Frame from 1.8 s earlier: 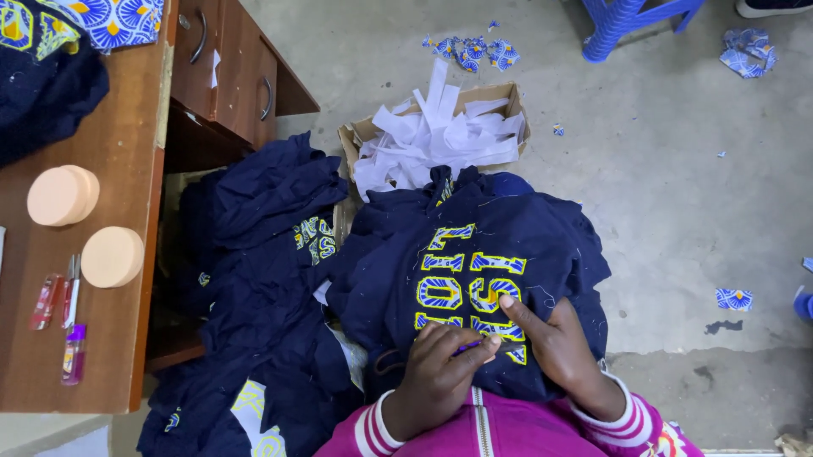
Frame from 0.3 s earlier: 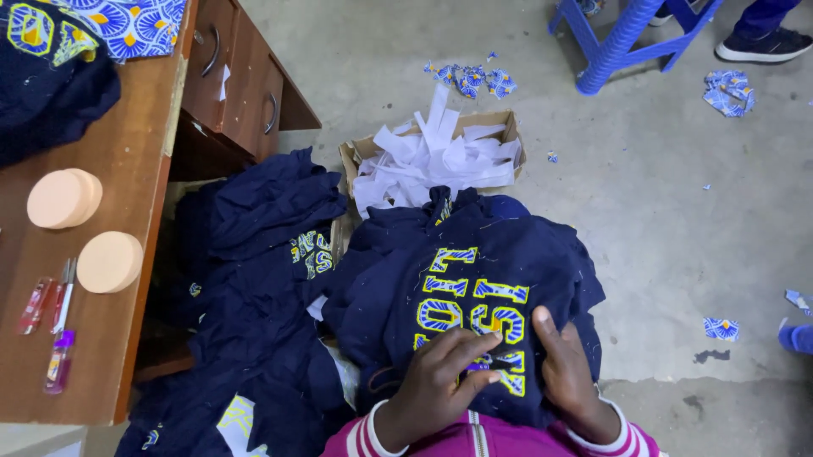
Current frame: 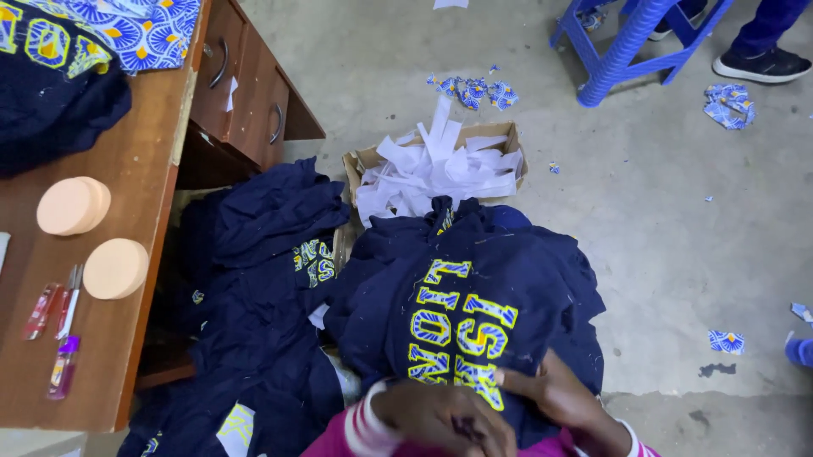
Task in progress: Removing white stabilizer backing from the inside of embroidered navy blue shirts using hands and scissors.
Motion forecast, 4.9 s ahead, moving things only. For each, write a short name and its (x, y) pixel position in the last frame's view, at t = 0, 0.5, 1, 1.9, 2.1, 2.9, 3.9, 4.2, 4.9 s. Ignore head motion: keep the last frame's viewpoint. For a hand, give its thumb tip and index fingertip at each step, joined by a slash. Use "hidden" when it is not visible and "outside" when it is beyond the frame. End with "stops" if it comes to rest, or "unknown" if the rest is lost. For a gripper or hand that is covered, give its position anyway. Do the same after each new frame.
navy ISK LIONS shirt with white backing: (470, 320) (474, 331) (479, 314) (482, 300) (479, 301) (477, 301) (474, 303) (479, 314) (468, 302)
purple thread snips: (467, 429) (478, 385) (487, 347) (495, 332) (506, 347) (510, 333) (472, 316) (466, 321) (394, 291)
left hand: outside (443, 301)/(442, 263) (504, 347)/(508, 334) (502, 345)/(486, 294) (507, 353)/(506, 314) (499, 352)/(505, 318) (484, 335)/(491, 312) (469, 331)/(472, 299) (418, 308)/(428, 284)
right hand: (495, 378)/(481, 350) (503, 373)/(493, 361) (525, 301)/(514, 290) (539, 296)/(554, 351) (541, 296)/(554, 344) (543, 305)/(554, 360) (543, 307)/(535, 334) (544, 339)/(522, 315) (502, 274)/(490, 258)

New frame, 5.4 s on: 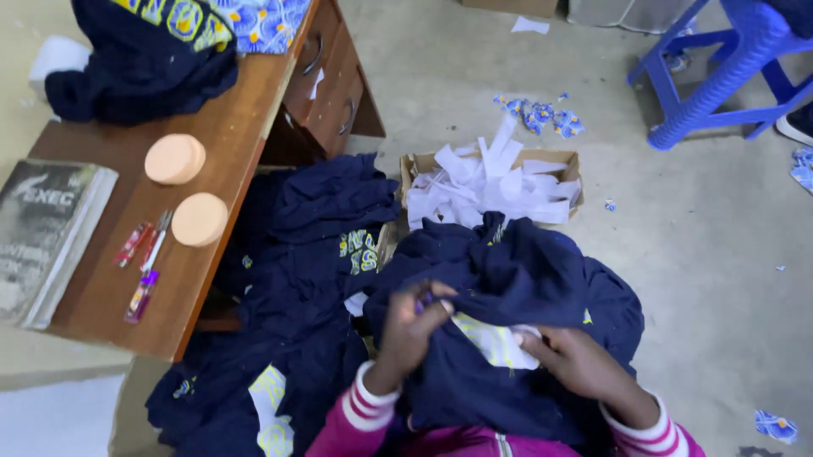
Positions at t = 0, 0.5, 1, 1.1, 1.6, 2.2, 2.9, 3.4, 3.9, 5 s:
navy ISK LIONS shirt with white backing: (495, 317) (497, 332) (484, 306) (477, 298) (471, 288) (465, 294) (498, 319) (509, 316) (493, 315) (465, 309)
purple thread snips: (426, 302) hidden hidden hidden hidden hidden (419, 311) (432, 304) (303, 271) (486, 304)
long white backing strip: hidden hidden hidden hidden hidden hidden hidden hidden (339, 295) (480, 380)
left hand: (446, 310)/(455, 298) (447, 314)/(457, 292) (466, 386)/(480, 373) (458, 367)/(476, 357) (456, 345)/(463, 321) (407, 289)/(408, 270) (452, 327)/(452, 321) (452, 304)/(445, 307) (339, 276)/(347, 269) (509, 314)/(511, 297)
right hand: (524, 342)/(518, 346) (526, 297)/(551, 276) (572, 148)/(573, 142) (555, 154)/(563, 155) (482, 362)/(481, 328) (505, 405)/(506, 401) (544, 321)/(542, 312) (575, 324)/(582, 341) (548, 327)/(546, 313) (777, 331)/(750, 339)

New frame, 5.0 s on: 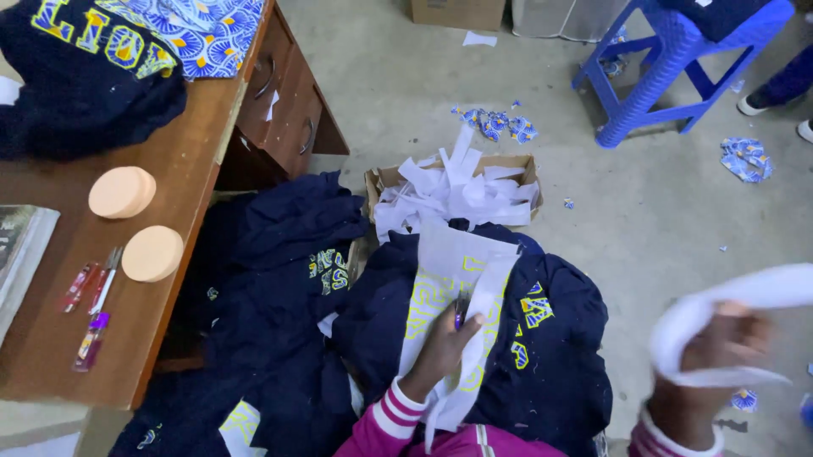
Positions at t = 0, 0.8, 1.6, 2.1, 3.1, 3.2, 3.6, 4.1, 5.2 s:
navy ISK LIONS shirt with white backing: (438, 317) (458, 274) (428, 295) (432, 316) (466, 298) (464, 305) (455, 309) (467, 307) (462, 305)
purple thread snips: (459, 311) (390, 264) (373, 357) (371, 351) (401, 338) (314, 302) (127, 319) (114, 333) (114, 333)
large dark-handled scissors: (402, 433) (402, 433) (402, 433) (402, 433) (402, 433) (402, 433) (402, 433) (416, 411) (387, 319)
long white backing strip: (457, 387) (497, 180) hidden hidden hidden hidden hidden hidden hidden
long white backing strip: (692, 317) (510, 164) hidden hidden hidden hidden hidden hidden hidden
left hand: (482, 319)/(483, 302) (406, 277)/(413, 276) (394, 361)/(390, 356) (389, 349)/(397, 344) (398, 349)/(408, 320) (336, 319)/(332, 295) (146, 321)/(123, 314) (396, 420)/(405, 391) (420, 315)/(416, 295)
right hand: (725, 317)/(703, 326) (490, 175)/(492, 173) (470, 365)/(462, 335) (460, 383)/(458, 369) (538, 344)/(534, 340) (509, 371)/(504, 364) (477, 381)/(476, 376) (513, 339)/(504, 343) (506, 347)/(491, 345)

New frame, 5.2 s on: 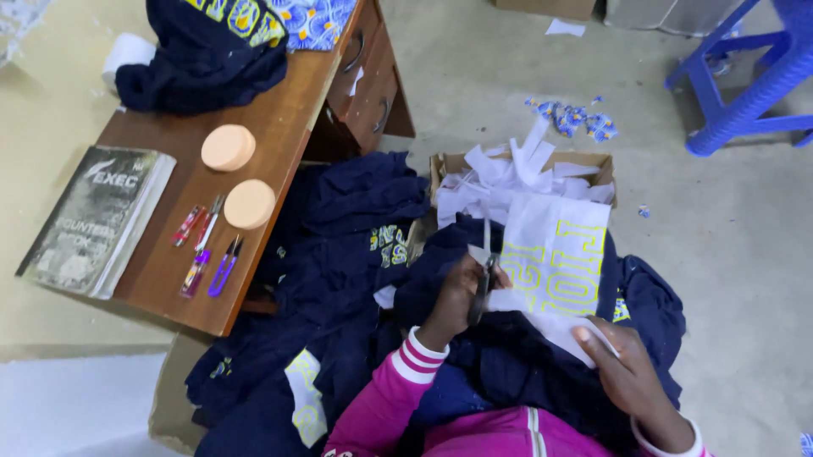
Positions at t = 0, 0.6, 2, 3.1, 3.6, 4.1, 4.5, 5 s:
navy ISK LIONS shirt with white backing: (540, 286) (557, 292) (511, 272) (515, 274) (513, 276) (512, 278) (521, 269) (521, 284)
large dark-handled scissors: (485, 273) (482, 244) (445, 341) (441, 338) (444, 336) (447, 328) (441, 223) (437, 208)
wide white backing offcut: hidden hidden hidden (509, 342) (516, 352) (512, 357) (531, 376) (578, 415)
left hand: (495, 289)/(493, 269) (496, 281)/(477, 258) (446, 402)/(435, 393) (453, 394)/(443, 388) (452, 386)/(445, 379) (462, 382)/(452, 369) (449, 253)/(432, 239) (483, 243)/(480, 240)
right hand: (583, 334)/(565, 331) (636, 320)/(614, 312) (500, 326)/(486, 313) (512, 336)/(508, 323) (523, 341)/(510, 320) (520, 349)/(509, 331) (540, 366)/(536, 359) (564, 352)/(563, 335)

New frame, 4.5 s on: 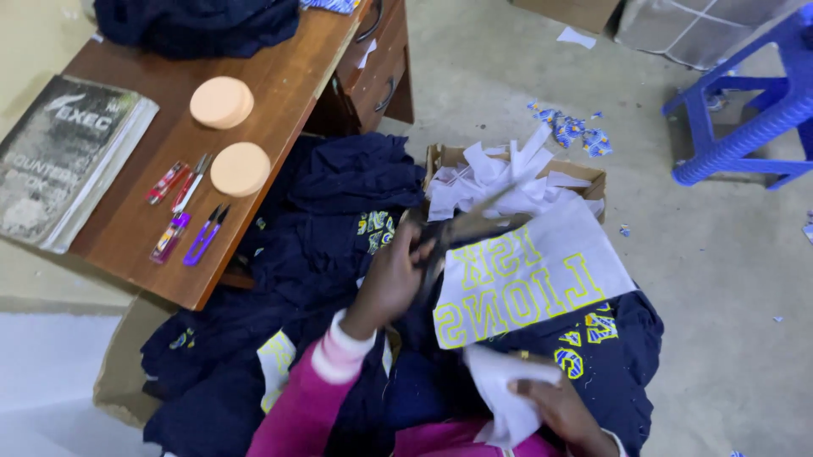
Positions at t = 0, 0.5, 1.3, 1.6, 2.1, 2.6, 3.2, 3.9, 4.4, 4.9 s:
navy ISK LIONS shirt with white backing: (508, 286) (506, 301) (541, 328) (551, 336) (551, 343) (550, 345) (532, 322) (522, 322) (508, 319) (516, 320)
large dark-handled scissors: (447, 235) (429, 222) (476, 244) (497, 271) (469, 252) (505, 239) (459, 406) (495, 382) (499, 367) (484, 354)
wide white backing offcut: (506, 394) (547, 436) hidden hidden hidden hidden (584, 448) outside (549, 452) (561, 439)
narrow white backing offcut: hidden hidden hidden hidden hidden hidden (600, 317) (580, 338) (550, 356) (550, 359)
left hand: (437, 263)/(421, 246) (473, 255)/(470, 253) (493, 294)/(484, 279) (508, 328)/(494, 310) (494, 307)/(489, 291) (475, 271)/(466, 249) (410, 437)/(409, 425) (455, 421)/(451, 412) (462, 408)/(455, 396) (443, 386)/(436, 372)
right hand: (515, 384)/(511, 377) (539, 372)/(537, 354) (644, 351)/(659, 336) (478, 379)/(527, 334) (505, 385)/(512, 366) (492, 387)/(492, 385) (572, 356)/(553, 374) (550, 388)/(546, 388) (523, 395)/(527, 398) (537, 361)/(565, 389)

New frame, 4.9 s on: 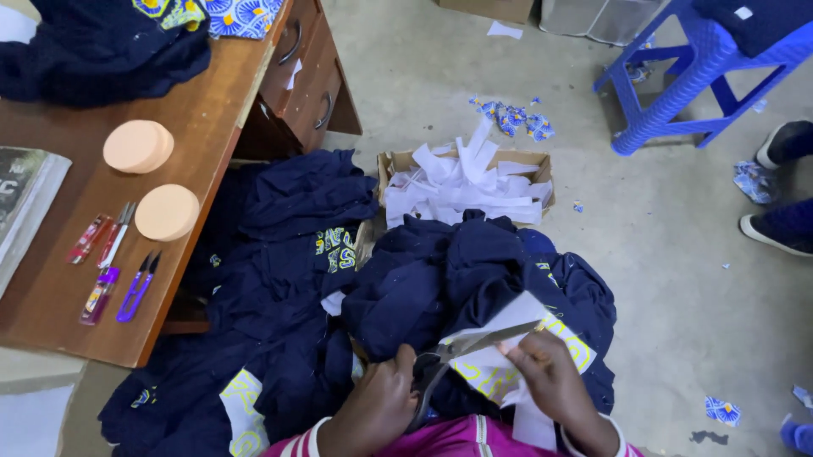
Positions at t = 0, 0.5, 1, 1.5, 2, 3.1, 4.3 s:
navy ISK LIONS shirt with white backing: (476, 311) (469, 314) (481, 320) (455, 310) hidden hidden (287, 366)
navy ISK LIONS shirt: (582, 298) (582, 298) (582, 298) (582, 298) (582, 298) (582, 298) (531, 327)
purple thread snips: (138, 287) (138, 287) (138, 287) (138, 287) (138, 287) (231, 217) (545, 420)
large dark-handled scissors: (447, 350) (461, 356) (443, 327) (362, 235) hidden (123, 224) (123, 224)
wide white backing offcut: (533, 419) (525, 426) (516, 435) (606, 414) (576, 371) (555, 262) hidden
narrow white backing offcut: (514, 343) (489, 376) (467, 383) (599, 325) (560, 280) (555, 249) hidden
left hand: (416, 387)/(408, 375) (431, 404)/(423, 392) (438, 371)/(426, 360) (383, 290)/(362, 268) unknown
right hand: (503, 347)/(532, 370) (493, 369)/(523, 388) (488, 382)/(474, 373) (605, 357)/(600, 343) (573, 294)/(565, 300) (558, 237)/(551, 233) (544, 381)/(525, 373)

